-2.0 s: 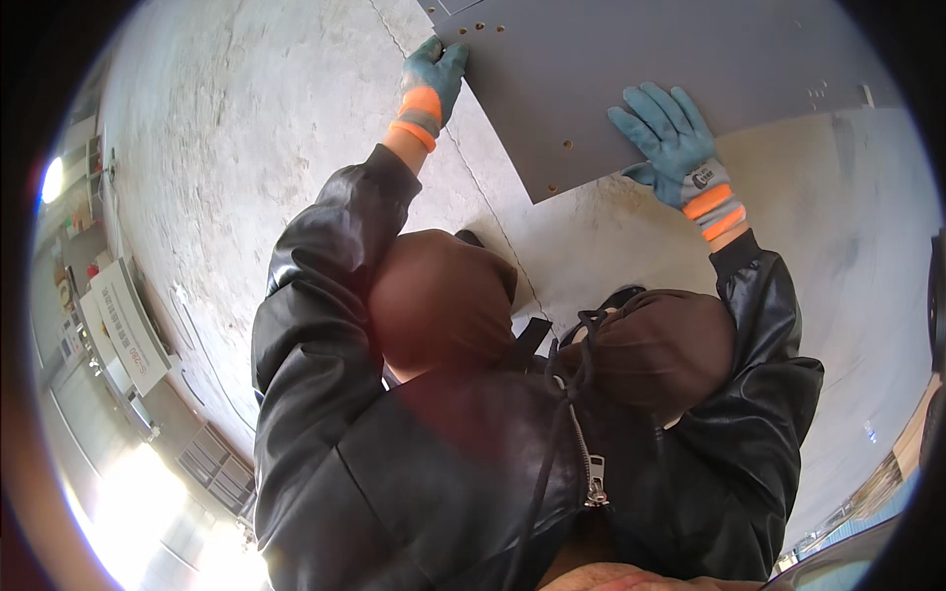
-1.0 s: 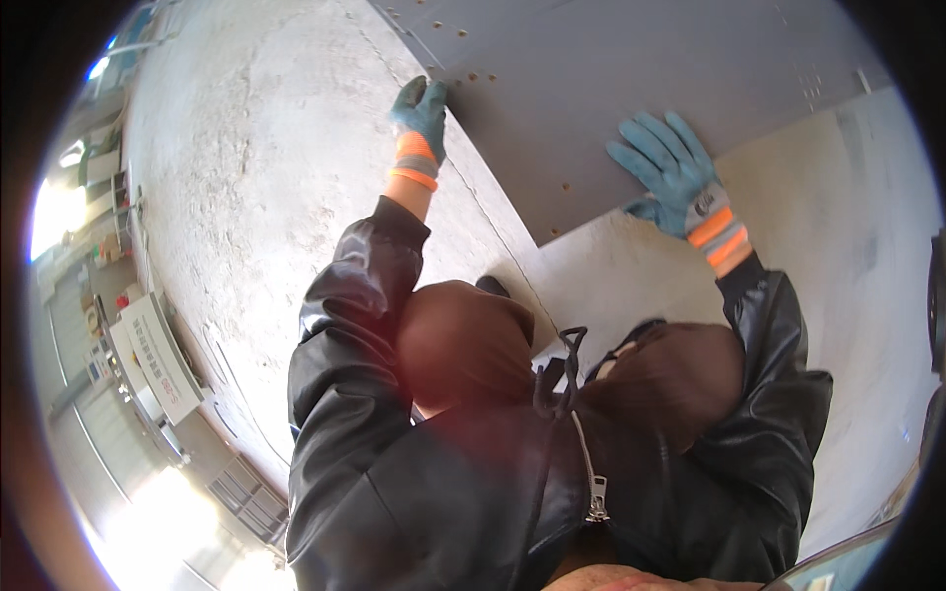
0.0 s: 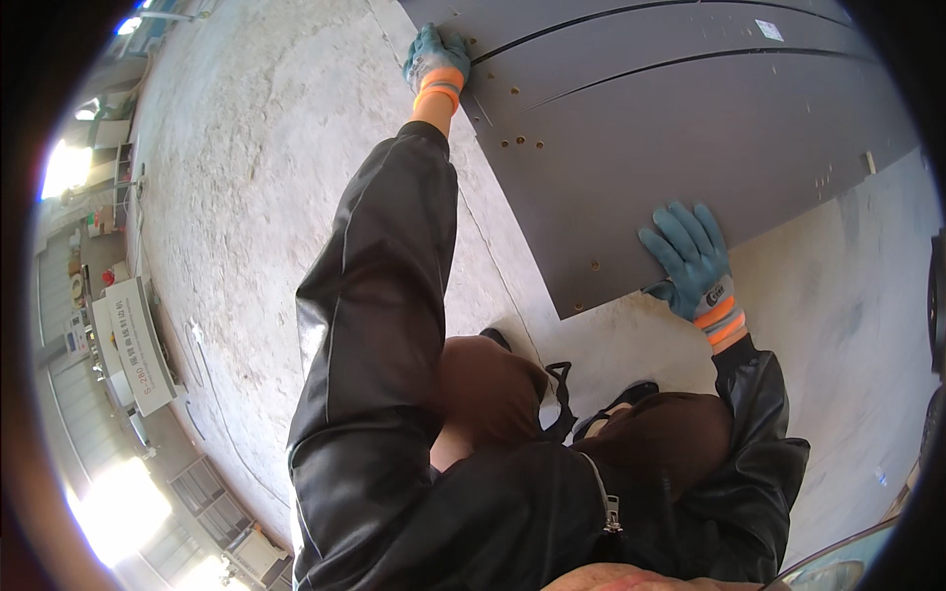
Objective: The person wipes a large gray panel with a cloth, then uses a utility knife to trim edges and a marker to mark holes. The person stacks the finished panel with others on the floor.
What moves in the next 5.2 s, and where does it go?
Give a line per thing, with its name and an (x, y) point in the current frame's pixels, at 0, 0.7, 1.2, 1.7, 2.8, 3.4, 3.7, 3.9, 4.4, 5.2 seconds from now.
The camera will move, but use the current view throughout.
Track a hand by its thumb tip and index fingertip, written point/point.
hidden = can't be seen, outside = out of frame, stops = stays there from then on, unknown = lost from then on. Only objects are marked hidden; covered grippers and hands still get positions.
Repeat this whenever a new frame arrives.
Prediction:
left hand: (461, 35)/(430, 25) (492, 72)/(448, 44) (473, 51)/(433, 45) (515, 174)/(516, 166) (545, 175)/(514, 160) (530, 175)/(485, 154) (559, 197)/(551, 150) (600, 228)/(605, 178) (583, 233)/(599, 183) (582, 237)/(598, 187)
right hand: (644, 283)/(649, 229) (646, 290)/(649, 232) (643, 289)/(648, 231) (645, 288)/(649, 230) (635, 280)/(639, 217) (647, 285)/(639, 225) (628, 280)/(623, 223) (614, 274)/(619, 232) (693, 194)/(725, 190) (701, 168)/(716, 176)

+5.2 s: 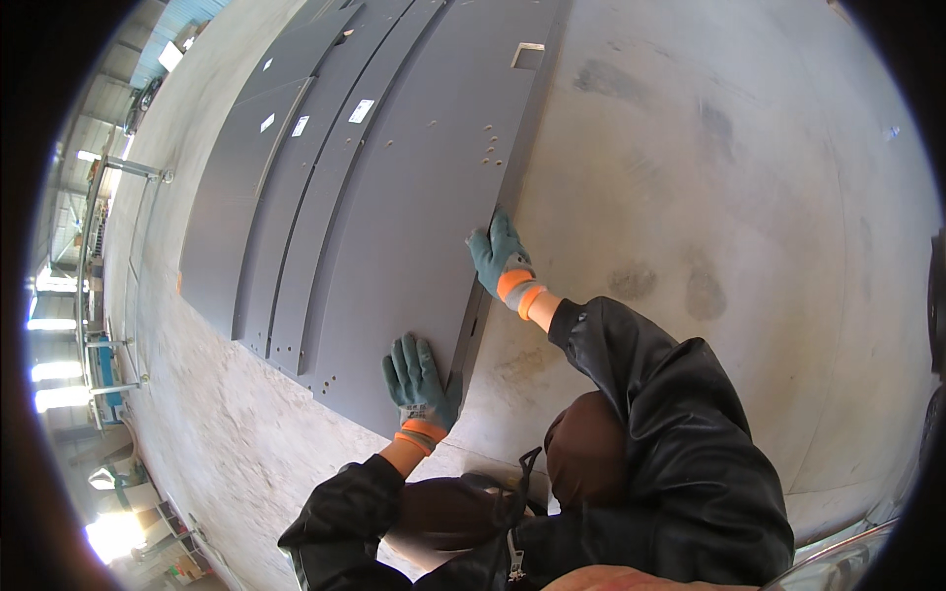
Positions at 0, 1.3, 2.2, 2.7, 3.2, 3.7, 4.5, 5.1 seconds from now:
long narrow gray panel with white label: (328, 185) (319, 178) (319, 184) (330, 207) (331, 211) (335, 203) (336, 212) (334, 216)
left hand: (454, 376)/(420, 340) (329, 315)/(301, 302) (327, 312)/(296, 288) (335, 324)/(301, 301) (307, 312)/(299, 299) (309, 297)/(302, 286) (310, 317)/(305, 308) (310, 321)/(304, 312)
right hand: (472, 233)/(499, 212) (439, 274)/(432, 239) stops

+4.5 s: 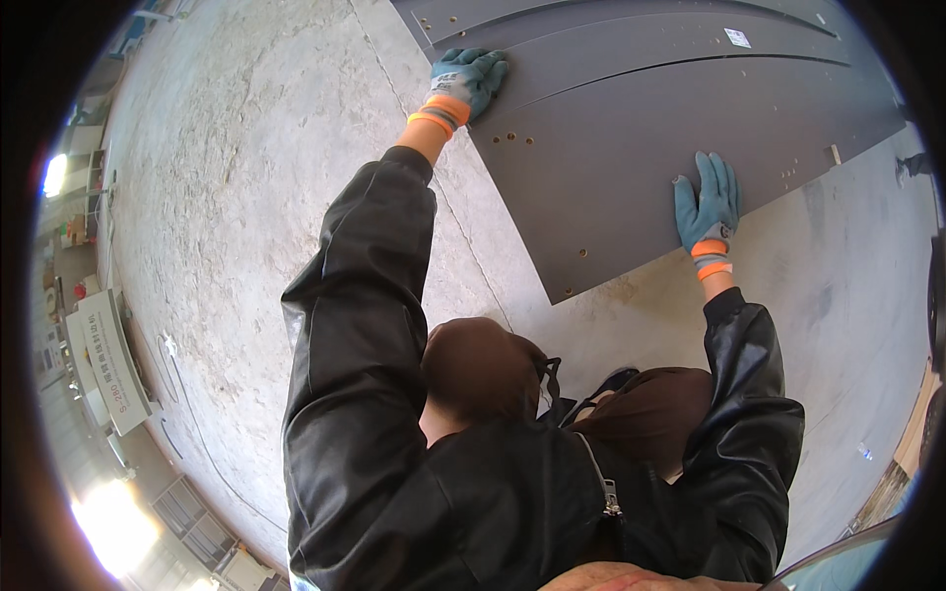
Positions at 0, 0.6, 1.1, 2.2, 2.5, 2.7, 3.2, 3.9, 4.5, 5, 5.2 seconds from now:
left hand: (498, 68)/(501, 55) (494, 70)/(495, 58) (491, 70)/(494, 56) (506, 133)/(467, 122) (509, 136)/(467, 120) (500, 133)/(460, 118) (505, 140)/(464, 122) (512, 143)/(471, 122) (509, 140)/(472, 121) (505, 147)/(470, 124) (502, 153)/(471, 130)

